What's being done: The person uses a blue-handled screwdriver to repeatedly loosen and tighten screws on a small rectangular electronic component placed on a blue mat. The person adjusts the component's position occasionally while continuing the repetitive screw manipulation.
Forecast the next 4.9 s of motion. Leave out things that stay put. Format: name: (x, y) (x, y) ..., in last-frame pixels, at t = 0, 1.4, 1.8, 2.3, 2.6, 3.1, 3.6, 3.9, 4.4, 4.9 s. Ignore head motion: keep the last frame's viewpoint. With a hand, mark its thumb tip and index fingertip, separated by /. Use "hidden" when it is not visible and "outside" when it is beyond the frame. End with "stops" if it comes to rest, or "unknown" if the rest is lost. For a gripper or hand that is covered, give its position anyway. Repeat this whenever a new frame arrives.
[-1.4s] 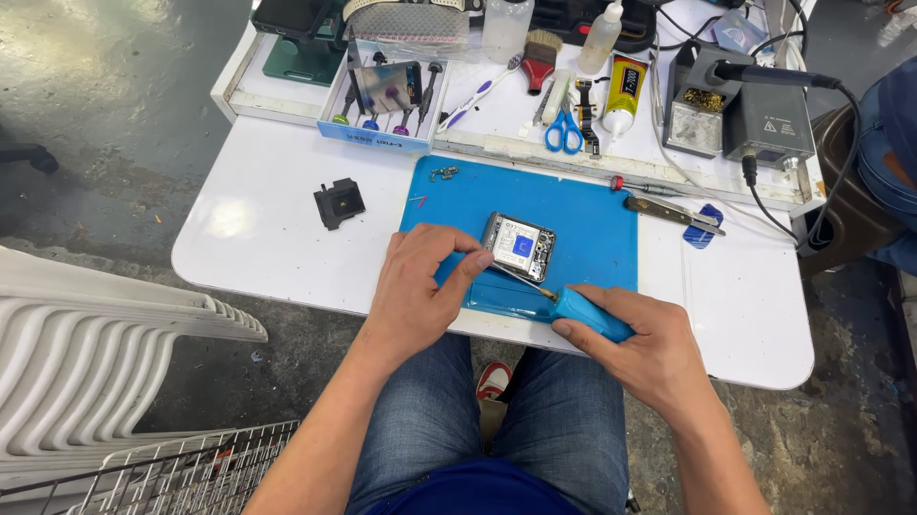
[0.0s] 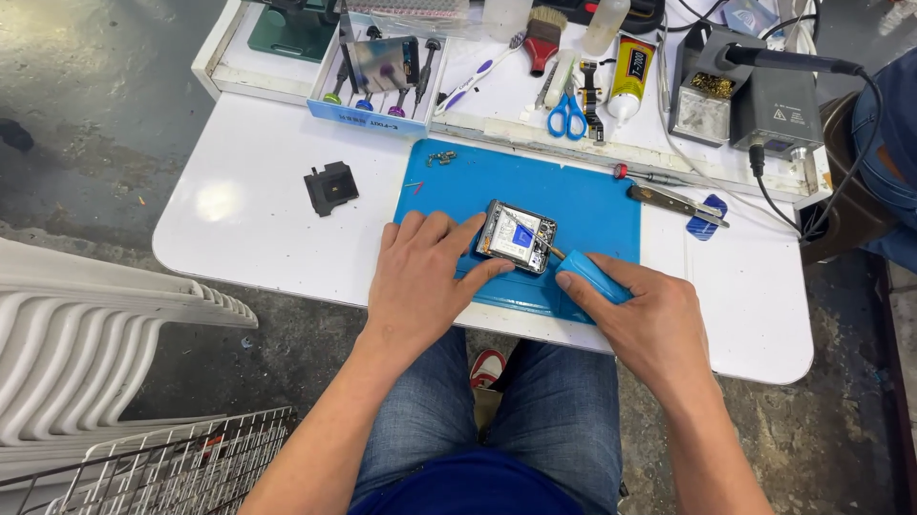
blue-handled screwdriver: (577, 265) (576, 267) (576, 266) (577, 265) (578, 264) (575, 265) (576, 264) (577, 264) (601, 251) (602, 256)
left hand: (504, 268)/(479, 221) (504, 264)/(482, 220) (505, 263)/(482, 220) (505, 264)/(482, 222) (504, 264)/(481, 221) (497, 253)/(479, 218) (500, 255)/(481, 224) (499, 254)/(482, 223) (496, 204)/(498, 195) (485, 182)/(474, 198)
right hand: (566, 274)/(588, 261) (567, 277)/(590, 263) (566, 276)/(589, 262) (567, 275)/(590, 261) (566, 275)/(588, 260) (567, 274)/(589, 260) (566, 273)/(588, 260) (565, 272)/(588, 258) (591, 261)/(605, 252) (599, 259)/(608, 253)

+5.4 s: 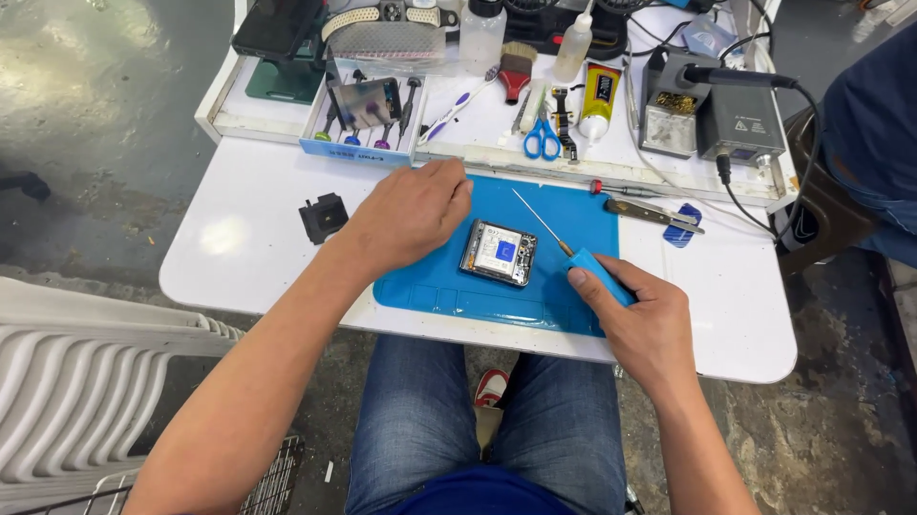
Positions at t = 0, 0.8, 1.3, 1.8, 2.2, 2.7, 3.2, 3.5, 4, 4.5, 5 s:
blue-handled screwdriver: (583, 262) (596, 256) (559, 338) (563, 277) (557, 281) stops
small rectangular electronic component: (499, 253) (497, 248) (482, 333) (499, 251) stops
left hand: (470, 187)/(452, 205) (498, 273)/(464, 195) (519, 364)/(451, 277) (502, 294)/(458, 212) stops
right hand: (576, 269)/(586, 260) (600, 264)/(583, 268) (553, 347)/(563, 326) (555, 288)/(572, 277) (543, 291)/(565, 278) stops

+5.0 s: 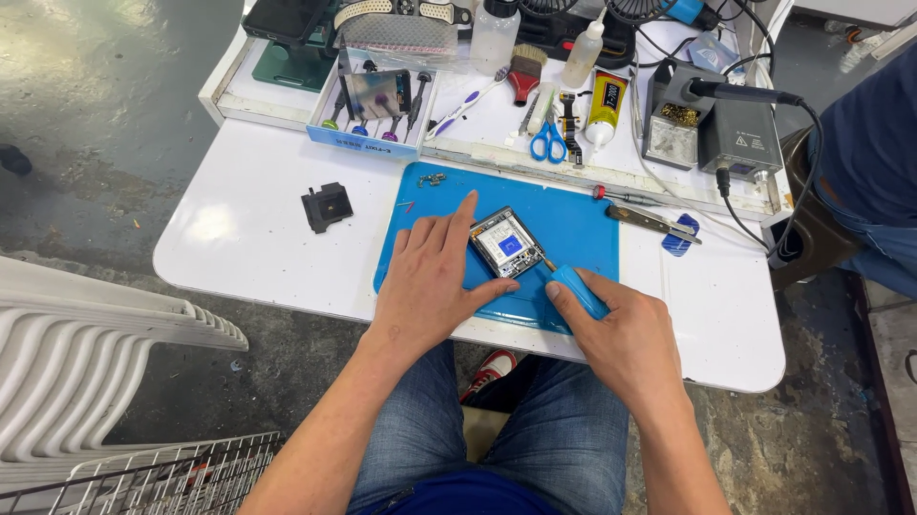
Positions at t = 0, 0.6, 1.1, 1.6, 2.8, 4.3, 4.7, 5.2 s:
left hand: (512, 285)/(472, 195) (511, 285)/(473, 195) (518, 287)/(473, 195) (519, 289)/(476, 196) (518, 286)/(475, 195) (346, 403)/(314, 427) (521, 290)/(480, 213) (514, 282)/(490, 232)

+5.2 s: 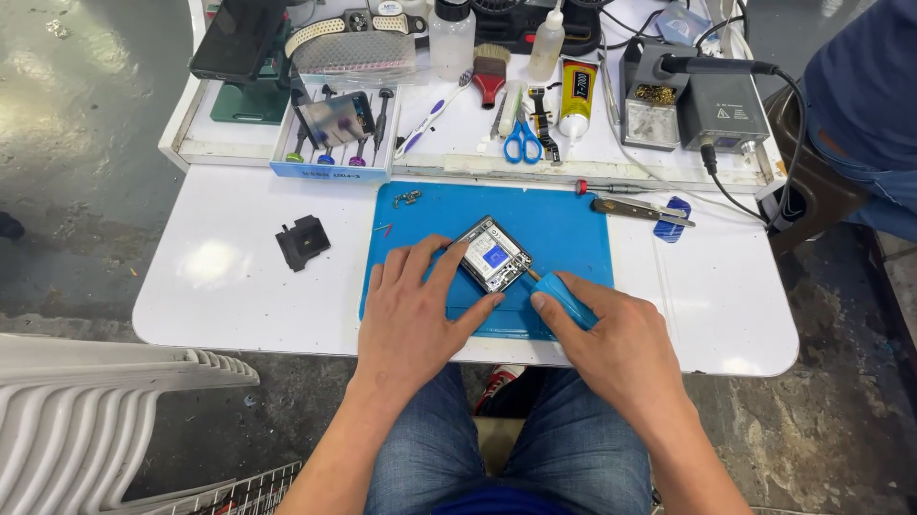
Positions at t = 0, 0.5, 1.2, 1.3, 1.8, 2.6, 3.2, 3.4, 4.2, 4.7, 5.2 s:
blue-handled screwdriver: (550, 288) (552, 287) (551, 289) (549, 289) (553, 287) (578, 285) (554, 285) stops
left hand: (496, 296)/(465, 248) (497, 299)/(462, 242) (495, 299)/(460, 242) (495, 300)/(460, 243) (497, 300)/(459, 242) (459, 206)/(450, 227) (412, 362)/(413, 322) (493, 318)/(438, 239) (500, 303)/(444, 231) stops
right hand: (538, 294)/(559, 281) (542, 304)/(560, 275) (542, 305)/(558, 276) (542, 305)/(557, 277) (544, 303)/(557, 276) (574, 289)/(581, 280) (542, 304)/(561, 275) (542, 304)/(559, 277) stops

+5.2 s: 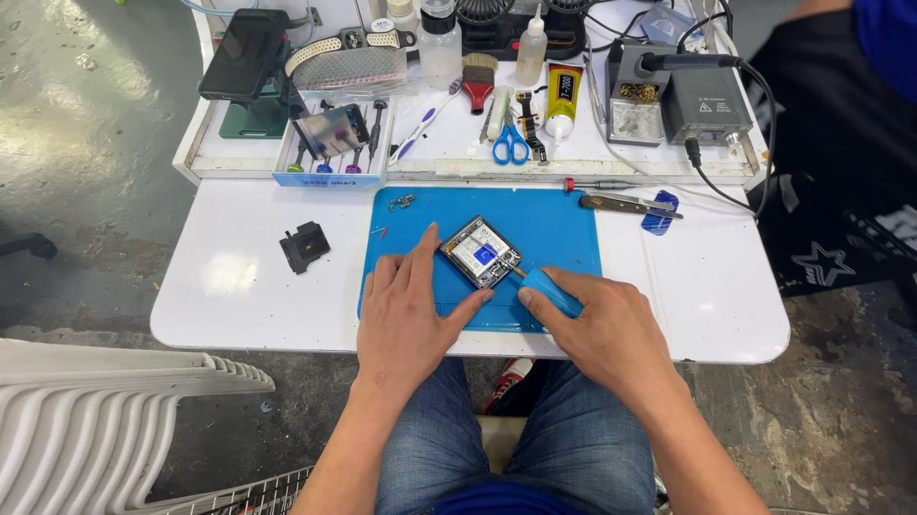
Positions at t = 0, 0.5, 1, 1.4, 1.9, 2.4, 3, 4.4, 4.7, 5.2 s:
blue-handled screwdriver: (536, 282) (536, 285) (536, 285) (535, 286) (533, 285) (533, 285) (535, 285) (539, 278) (555, 270) (565, 273)
left hand: (489, 297)/(434, 231) (489, 296)/(433, 231) (491, 295)/(435, 231) (490, 296)/(433, 231) (490, 295)/(432, 230) (489, 298)/(431, 231) (488, 296)/(431, 231) (475, 283)/(432, 230) (460, 240)/(455, 223) (421, 253)/(401, 292)
right hand: (524, 291)/(546, 276) (525, 293)/(546, 278) (528, 292)/(547, 279) (528, 291)/(545, 279) (524, 291)/(541, 279) (525, 291)/(542, 280) (525, 291)/(543, 279) (532, 288)/(549, 276) (546, 281)/(556, 271) (558, 280)/(561, 278)

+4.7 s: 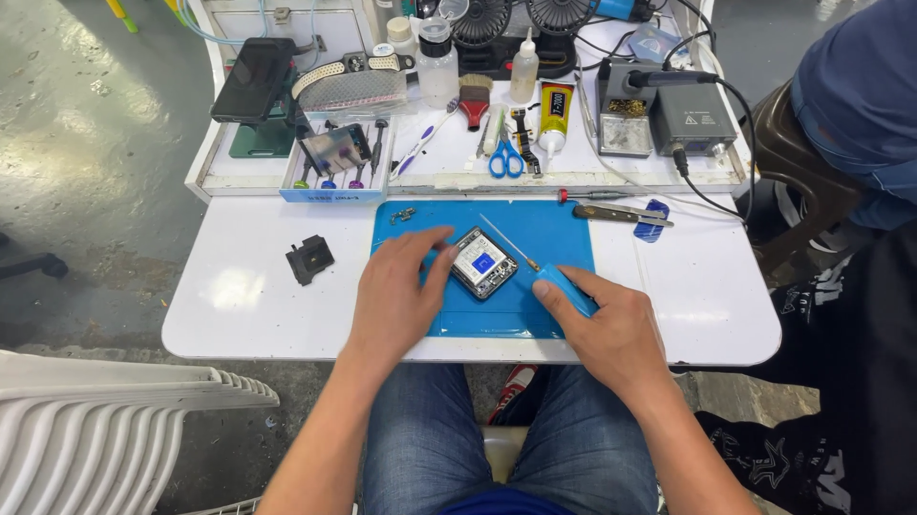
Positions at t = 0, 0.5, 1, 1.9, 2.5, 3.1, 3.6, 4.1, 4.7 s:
blue-handled screwdriver: (549, 276) (559, 278) (537, 285) (535, 284) (552, 274) (567, 282) (557, 293) stops
left hand: (457, 248)/(453, 233) (420, 261)/(402, 299) (443, 328)/(419, 285) (500, 296)/(445, 233) (508, 290)/(458, 231) (507, 307)/(476, 238) (506, 307)/(478, 246) stops
right hand: (540, 286)/(550, 277) (551, 285)/(555, 284) (529, 292)/(547, 280) (527, 288)/(546, 279) (544, 279)/(555, 275) (557, 289)/(571, 288) (550, 307)/(553, 292) (547, 305)/(557, 289) (549, 303)/(563, 277)

